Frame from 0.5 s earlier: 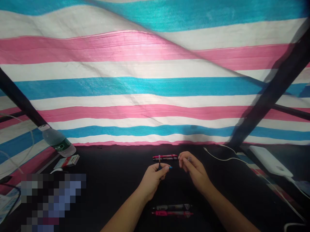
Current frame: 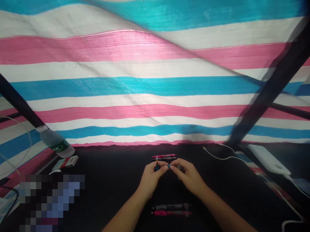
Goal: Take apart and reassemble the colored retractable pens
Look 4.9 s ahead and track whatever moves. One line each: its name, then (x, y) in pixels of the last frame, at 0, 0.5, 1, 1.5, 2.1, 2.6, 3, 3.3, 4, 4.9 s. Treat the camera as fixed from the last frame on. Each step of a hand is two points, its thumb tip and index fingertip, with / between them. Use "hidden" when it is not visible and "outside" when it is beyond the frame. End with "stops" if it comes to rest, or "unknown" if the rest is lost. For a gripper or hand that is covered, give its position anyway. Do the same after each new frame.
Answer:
blue retractable pen: (170, 167) (167, 161) (167, 160) (170, 164) (169, 164) (169, 166) (167, 164) (171, 163) (161, 167) (164, 169)
thin pen ink refill: (157, 163) (149, 159) (149, 158) (154, 161) (154, 161) (157, 164) (155, 161) (155, 161) (158, 162) hidden
left hand: (169, 166)/(167, 165) (162, 160)/(163, 159) (162, 159)/(162, 160) (166, 163)/(165, 164) (164, 162)/(164, 164) (167, 165)/(168, 166) (164, 163)/(164, 164) (165, 163)/(165, 164) (168, 167)/(168, 164) (166, 172)/(166, 169)
right hand: (170, 166)/(170, 168) (176, 159)/(174, 165) (177, 158)/(174, 163) (173, 162)/(172, 167) (172, 162)/(173, 168) (171, 165)/(168, 168) (179, 157)/(175, 164) (183, 153)/(179, 159) (167, 172)/(164, 173) (170, 169)/(169, 174)

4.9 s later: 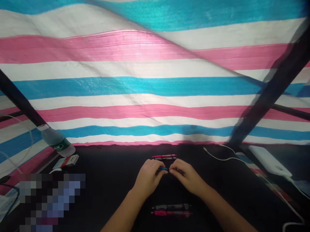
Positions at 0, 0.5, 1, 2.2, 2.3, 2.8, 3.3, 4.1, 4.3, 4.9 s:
blue retractable pen: (164, 169) (164, 166) (158, 160) (148, 159) (147, 159) (147, 159) (150, 161) (150, 160) (150, 160) (152, 163)
thin pen ink refill: hidden hidden (165, 167) (169, 166) (171, 164) (171, 165) (166, 167) stops
left hand: (166, 172)/(166, 169) (168, 169)/(166, 166) (157, 161)/(153, 157) (155, 155)/(157, 158) (155, 154)/(156, 155) (155, 154)/(155, 155) (158, 155)/(159, 159) (158, 157)/(159, 159) (158, 157)/(158, 160) (161, 160)/(159, 160)
right hand: (170, 170)/(169, 174) (168, 175)/(166, 177) (168, 175)/(166, 178) (170, 170)/(169, 174) (171, 169)/(169, 173) (170, 169)/(169, 173) (169, 172)/(170, 177) stops

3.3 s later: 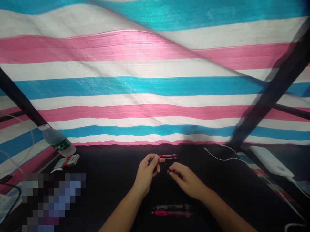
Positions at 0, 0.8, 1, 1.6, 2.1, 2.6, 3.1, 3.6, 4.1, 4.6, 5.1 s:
blue retractable pen: (151, 160) (151, 160) (151, 160) (153, 163) (155, 164) (158, 161) (159, 161) (158, 159) (158, 163) (162, 166) (167, 167)
left hand: (158, 155)/(160, 159) (159, 157)/(160, 159) (159, 157)/(159, 160) (162, 160)/(160, 160) (164, 163)/(162, 158) (161, 163)/(162, 158) (162, 163)/(163, 161) (160, 161)/(161, 158) (162, 164)/(163, 162) (165, 170)/(162, 161) (171, 168)/(170, 165)
right hand: (170, 172)/(170, 177) (170, 173)/(169, 177) (170, 173)/(169, 177) (169, 172)/(169, 176) (169, 172)/(169, 175) (172, 170)/(169, 172) (171, 171)/(168, 173) (172, 170)/(168, 172) (173, 170)/(168, 170) (173, 170)/(169, 168) (169, 171)/(173, 174)

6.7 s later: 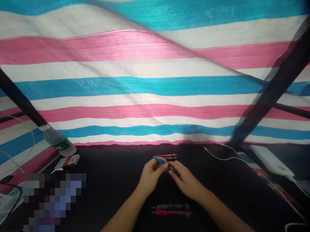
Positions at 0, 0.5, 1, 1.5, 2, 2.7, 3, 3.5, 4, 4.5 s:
blue retractable pen: (164, 164) (168, 165) (168, 165) (168, 166) (168, 166) (175, 163) (186, 165) (188, 164) (187, 165) (176, 174)
left hand: (167, 165)/(166, 162) (169, 167)/(167, 163) (168, 166)/(167, 162) (168, 167)/(167, 163) (168, 168)/(168, 164) (170, 171)/(168, 160) (167, 170)/(166, 162) (167, 170)/(165, 162) (166, 167)/(166, 163) (166, 180)/(169, 178)
right hand: (170, 171)/(166, 168) (172, 168)/(171, 168) (171, 168)/(172, 167) (173, 165)/(171, 176) (174, 163)/(172, 177) (184, 158)/(180, 159) (201, 147)/(199, 156) (207, 149)/(208, 162) (208, 148)/(207, 163) (183, 155)/(181, 162)

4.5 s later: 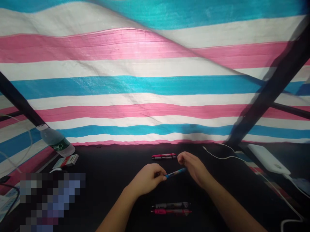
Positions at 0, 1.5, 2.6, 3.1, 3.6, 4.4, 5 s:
blue retractable pen: (175, 173) (174, 199) (170, 199) stops
black retractable pen: (165, 158) (165, 158) (164, 168) (165, 169) (164, 169) (166, 169) (163, 156)
left hand: (166, 179)/(168, 178) (172, 216)/(167, 199) (162, 168)/(164, 166) (161, 165)/(161, 172) (163, 168)/(161, 169) (165, 172)/(167, 171) (156, 159)/(159, 161)
right hand: (182, 154)/(180, 162) (171, 167)/(171, 172) (174, 168)/(172, 172) (170, 170)/(168, 175) (170, 171)/(167, 170) (169, 171)/(167, 170) (175, 159)/(172, 160)

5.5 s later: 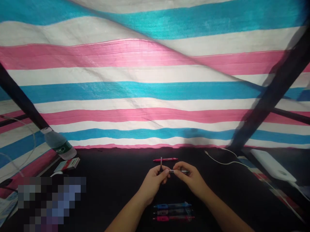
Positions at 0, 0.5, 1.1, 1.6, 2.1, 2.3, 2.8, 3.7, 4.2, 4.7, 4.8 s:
black retractable pen: (173, 171) (174, 171) (172, 170) (172, 170) (169, 163) (169, 163) (173, 169) (171, 171) (175, 169) (163, 170) (162, 171)
thin pen ink refill: (161, 165) (163, 169) (162, 166) (162, 166) (154, 160) (154, 160) (159, 164) (161, 165) (161, 165) (156, 163) (158, 164)
left hand: (171, 170)/(171, 172) (172, 172)/(172, 173) (169, 170)/(170, 169) (168, 170)/(169, 169) (162, 161)/(165, 166) (162, 161)/(165, 167) (167, 165)/(167, 174) (170, 169)/(170, 175) (169, 170)/(170, 173) (168, 169)/(166, 169) (170, 172)/(167, 169)
right hand: (174, 171)/(174, 171) (177, 169)/(175, 169) (175, 170)/(173, 168) (173, 168)/(173, 170) (182, 160)/(179, 163) (181, 160)/(179, 164) (176, 164)/(177, 174) (172, 169)/(171, 174) (189, 156)/(183, 163) (170, 175)/(168, 173) (168, 178)/(166, 176)

